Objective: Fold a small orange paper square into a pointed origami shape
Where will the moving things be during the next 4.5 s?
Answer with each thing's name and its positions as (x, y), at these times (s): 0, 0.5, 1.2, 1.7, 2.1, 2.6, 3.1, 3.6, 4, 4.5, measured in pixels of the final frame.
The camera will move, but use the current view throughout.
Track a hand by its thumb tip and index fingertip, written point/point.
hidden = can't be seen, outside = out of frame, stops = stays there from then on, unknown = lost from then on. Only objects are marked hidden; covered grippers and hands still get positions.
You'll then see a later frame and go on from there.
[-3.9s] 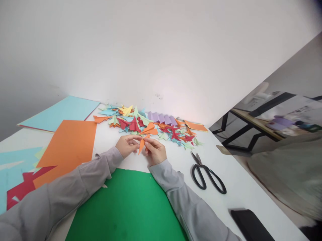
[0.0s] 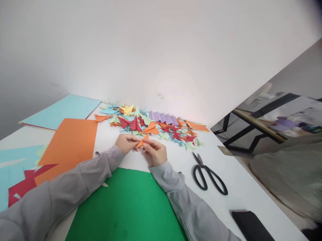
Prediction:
left hand: (143, 143)/(140, 142) (143, 142)/(136, 138) (144, 142)/(140, 140) (143, 142)/(140, 139) (143, 141)/(141, 139) (144, 142)/(141, 139) (144, 147)/(140, 140) (144, 147)/(141, 142) (143, 144)/(140, 143) (142, 137)/(141, 139)
right hand: (143, 144)/(143, 140) (142, 144)/(143, 141) (145, 142)/(146, 137) (141, 143)/(142, 145) (140, 144)/(141, 147) (140, 145)/(140, 149) (143, 142)/(143, 146) stops

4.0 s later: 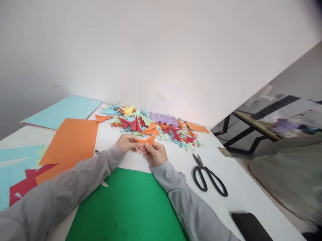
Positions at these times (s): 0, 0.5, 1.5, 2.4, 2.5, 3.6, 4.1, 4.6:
left hand: (144, 145)/(140, 144) (143, 137)/(142, 140) (146, 144)/(142, 148) (147, 144)/(139, 147) (146, 143)/(139, 147) (145, 147)/(142, 144) (147, 148)/(144, 149) (145, 143)/(143, 146)
right hand: (145, 143)/(143, 147) (142, 143)/(142, 147) (141, 149)/(142, 150) (142, 148)/(143, 150) (142, 147)/(143, 150) (145, 142)/(144, 148) (144, 143)/(145, 148) (148, 140)/(148, 147)

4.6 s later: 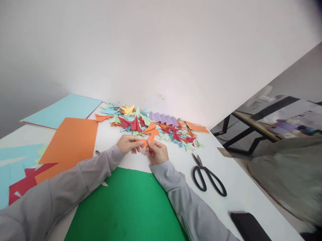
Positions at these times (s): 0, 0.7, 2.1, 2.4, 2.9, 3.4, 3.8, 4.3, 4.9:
left hand: (145, 143)/(143, 145) (145, 143)/(145, 140) (145, 145)/(142, 136) (144, 141)/(141, 139) (143, 136)/(141, 139) (144, 139)/(143, 142) (143, 139)/(142, 142) (146, 145)/(143, 148) (145, 146)/(142, 148)

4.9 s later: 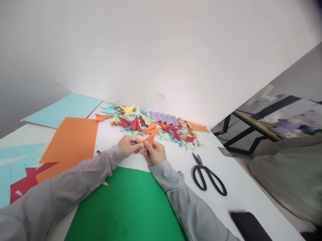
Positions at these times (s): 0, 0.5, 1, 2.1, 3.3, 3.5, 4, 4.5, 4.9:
left hand: (146, 146)/(142, 148) (146, 144)/(143, 146) (142, 137)/(143, 142) (146, 145)/(144, 143) (146, 144)/(142, 144) (144, 142)/(141, 143) (141, 133)/(141, 137) (143, 137)/(141, 139) (144, 141)/(141, 139)

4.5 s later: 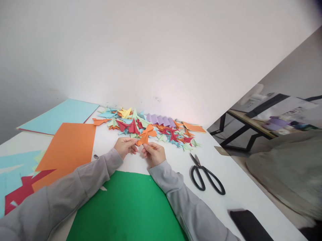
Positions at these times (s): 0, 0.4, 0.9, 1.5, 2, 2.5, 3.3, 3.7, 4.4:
small orange folded origami paper: (143, 140) (142, 141) (143, 137) (142, 143) (139, 143) (140, 145) (139, 138) (142, 135) (136, 131)
left hand: (141, 140)/(139, 142) (141, 144)/(139, 142) (140, 142)/(141, 134) (139, 141)/(139, 142) (140, 143)/(139, 135) (139, 143)/(139, 133) (132, 131)/(133, 131) (145, 138)/(142, 142) (138, 133)/(134, 137)
right hand: (143, 144)/(143, 146) (142, 145)/(142, 146) (147, 141)/(146, 134) (149, 139)/(144, 138) (141, 144)/(144, 136) (142, 144)/(143, 137) (145, 139)/(145, 143) (145, 141)/(145, 145) (138, 151)/(140, 156)

